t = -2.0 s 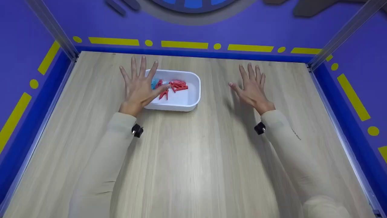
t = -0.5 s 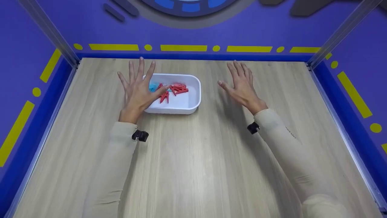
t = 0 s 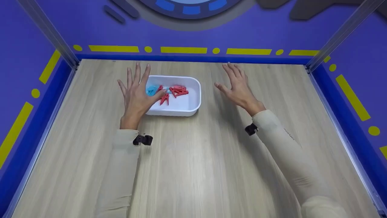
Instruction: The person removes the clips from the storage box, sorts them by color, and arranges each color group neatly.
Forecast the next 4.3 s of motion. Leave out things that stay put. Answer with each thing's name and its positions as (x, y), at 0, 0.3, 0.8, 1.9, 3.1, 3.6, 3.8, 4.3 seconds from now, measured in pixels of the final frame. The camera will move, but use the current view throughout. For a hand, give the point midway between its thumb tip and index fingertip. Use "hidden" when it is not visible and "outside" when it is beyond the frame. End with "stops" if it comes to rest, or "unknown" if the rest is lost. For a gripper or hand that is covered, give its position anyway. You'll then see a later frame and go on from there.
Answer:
left hand: (160, 81) (155, 85) (148, 93) (147, 97) stops
right hand: (221, 77) (218, 78) (211, 80) (202, 88) (189, 92) (182, 93) (180, 94) (177, 94)

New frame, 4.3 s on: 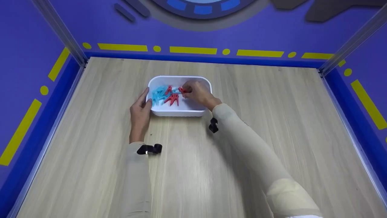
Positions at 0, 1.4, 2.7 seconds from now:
red clothespin: (183, 91) (183, 94) (191, 85)
right hand: (185, 95) (186, 98) (195, 91)

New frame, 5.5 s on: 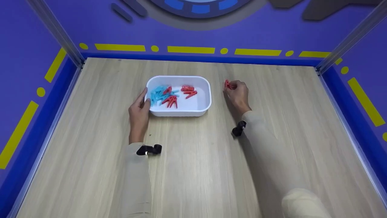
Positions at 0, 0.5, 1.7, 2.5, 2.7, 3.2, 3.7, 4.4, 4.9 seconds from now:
right hand: (229, 89) (229, 90) (229, 90) (230, 90) (230, 90) (230, 84) (218, 79) (204, 84) (195, 91)

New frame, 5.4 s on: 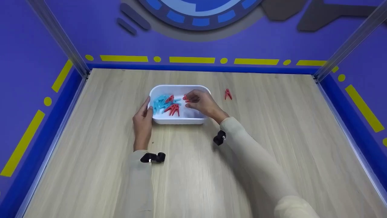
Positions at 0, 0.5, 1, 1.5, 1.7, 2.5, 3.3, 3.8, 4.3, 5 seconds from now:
red clothespin: (176, 110) (176, 110) (176, 110) (175, 109) (175, 109) (178, 109) (179, 108) (185, 102) (193, 96) (215, 87)
right hand: (188, 104) (183, 110) (181, 113) (180, 113) (180, 112) (184, 110) (183, 112) (190, 108) (199, 102) (220, 94)

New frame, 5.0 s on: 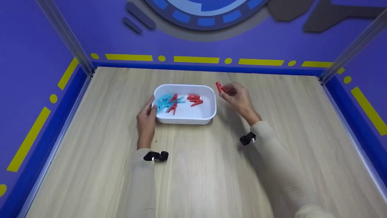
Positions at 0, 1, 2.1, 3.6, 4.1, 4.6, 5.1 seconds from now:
red clothespin: (220, 87) (239, 92) (242, 94) stops
right hand: (224, 94) (242, 98) (244, 99) stops

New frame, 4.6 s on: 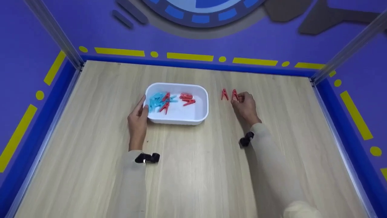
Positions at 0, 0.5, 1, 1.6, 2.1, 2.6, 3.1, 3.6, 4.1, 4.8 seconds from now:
right hand: (237, 102) (237, 101) (238, 102) (239, 104) (239, 104) (238, 101) (217, 93) (198, 100) (192, 105) (191, 106)

